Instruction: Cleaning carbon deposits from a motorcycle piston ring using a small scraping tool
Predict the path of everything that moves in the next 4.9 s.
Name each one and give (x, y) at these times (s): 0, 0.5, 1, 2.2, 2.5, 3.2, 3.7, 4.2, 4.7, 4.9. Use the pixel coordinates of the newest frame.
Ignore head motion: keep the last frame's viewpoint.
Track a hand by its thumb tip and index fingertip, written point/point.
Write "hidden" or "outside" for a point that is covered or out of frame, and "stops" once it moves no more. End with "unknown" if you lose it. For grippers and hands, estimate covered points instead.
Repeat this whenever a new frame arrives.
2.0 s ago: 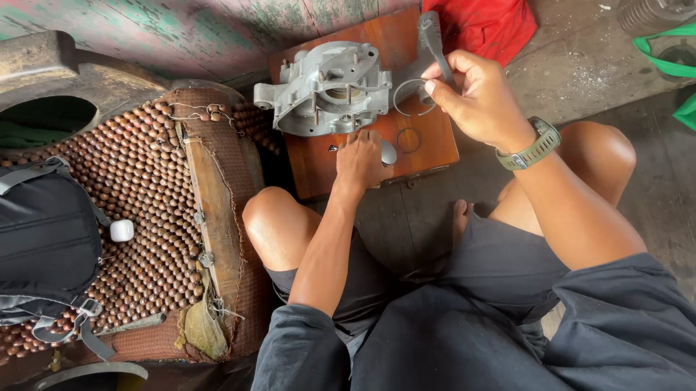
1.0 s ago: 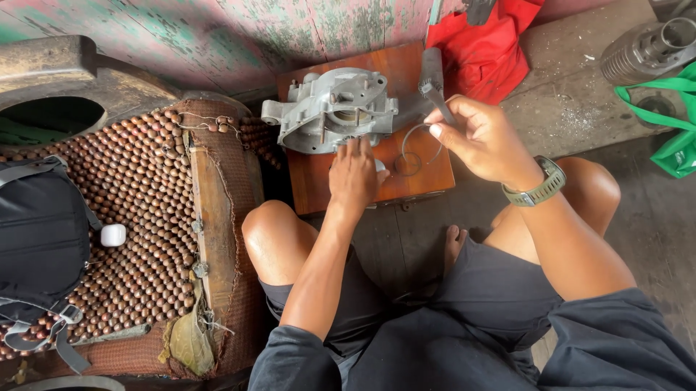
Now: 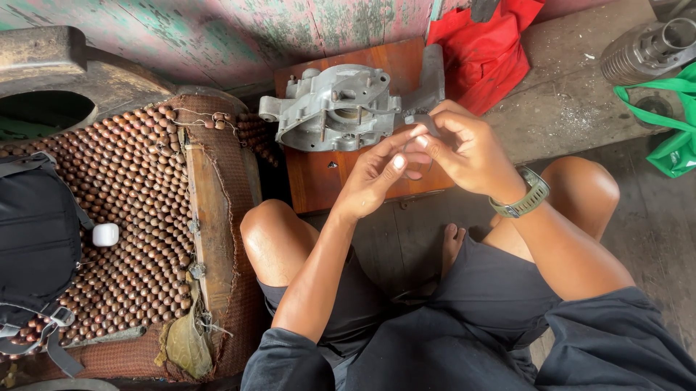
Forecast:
thin metal piston ring: (411, 147) (388, 144) (385, 140) (402, 143) stops
small dark wire brush: (426, 122) (434, 132) (429, 135) (420, 149) (420, 149) (423, 143) (423, 144) (422, 145) (421, 148) (426, 141)
left hand: (405, 158)/(421, 129) (367, 139)/(388, 113) (363, 140)/(385, 109) (404, 164)/(397, 120) (404, 165)/(397, 120) (406, 166)/(399, 120) stops
right hand: (422, 137)/(420, 136) (445, 143)/(439, 129) (442, 140)/(431, 130) (427, 154)/(418, 147) (427, 155)/(419, 148) (430, 148)/(423, 141) (429, 149)/(422, 143) (428, 151)/(423, 145) (426, 154)/(421, 147) (430, 148)/(425, 138)

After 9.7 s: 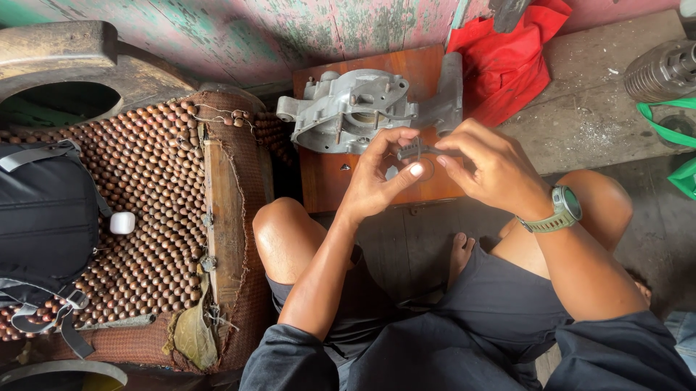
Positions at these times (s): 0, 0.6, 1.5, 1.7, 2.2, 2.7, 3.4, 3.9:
thin metal piston ring: (419, 149) (419, 149) (418, 148) (416, 148) (410, 146) (401, 145) (408, 145) (409, 142)
left hand: (422, 168)/(415, 132) (422, 168)/(414, 134) (421, 168)/(415, 132) (418, 164)/(414, 131) (409, 156)/(414, 130) (400, 149)/(411, 131) (418, 170)/(407, 120) (417, 161)/(406, 122)

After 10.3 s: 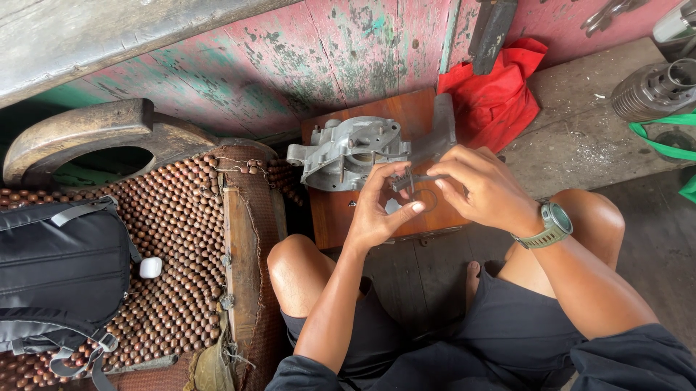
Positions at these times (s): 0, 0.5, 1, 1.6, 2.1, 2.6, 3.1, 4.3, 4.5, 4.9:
thin metal piston ring: (412, 182) (411, 182) (411, 182) (410, 182) (410, 181) (410, 181) (407, 179) (399, 177) stops
left hand: (423, 205)/(406, 163) (422, 205)/(406, 163) (422, 206)/(406, 163) (421, 204)/(404, 162) (420, 204)/(404, 163) (422, 205)/(406, 162) (417, 201)/(403, 161) (405, 194)/(403, 163) stops

